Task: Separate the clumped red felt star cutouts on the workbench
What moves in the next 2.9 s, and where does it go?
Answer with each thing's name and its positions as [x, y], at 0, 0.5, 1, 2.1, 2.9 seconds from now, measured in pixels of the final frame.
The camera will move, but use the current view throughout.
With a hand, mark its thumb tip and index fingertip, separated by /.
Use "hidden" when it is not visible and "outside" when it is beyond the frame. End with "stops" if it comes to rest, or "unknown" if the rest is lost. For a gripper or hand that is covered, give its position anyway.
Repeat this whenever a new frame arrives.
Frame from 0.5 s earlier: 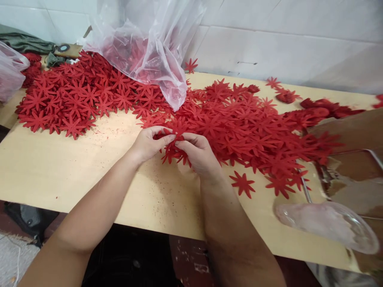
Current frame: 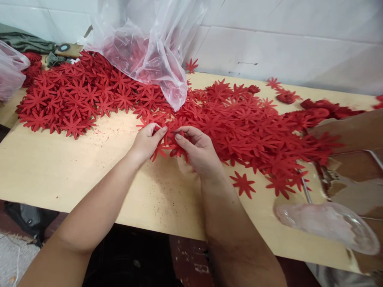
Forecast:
clump of red felt star cutouts: [171, 140] [172, 138] [159, 137] [184, 111] hidden
left hand: [167, 127]/[162, 136] [164, 132]/[164, 129] [157, 122]/[168, 123] [186, 97]/[217, 101] [158, 131]/[149, 118]
right hand: [174, 136]/[174, 133] [175, 132]/[179, 134] [164, 131]/[161, 120] [199, 129]/[181, 103] [191, 117]/[210, 99]

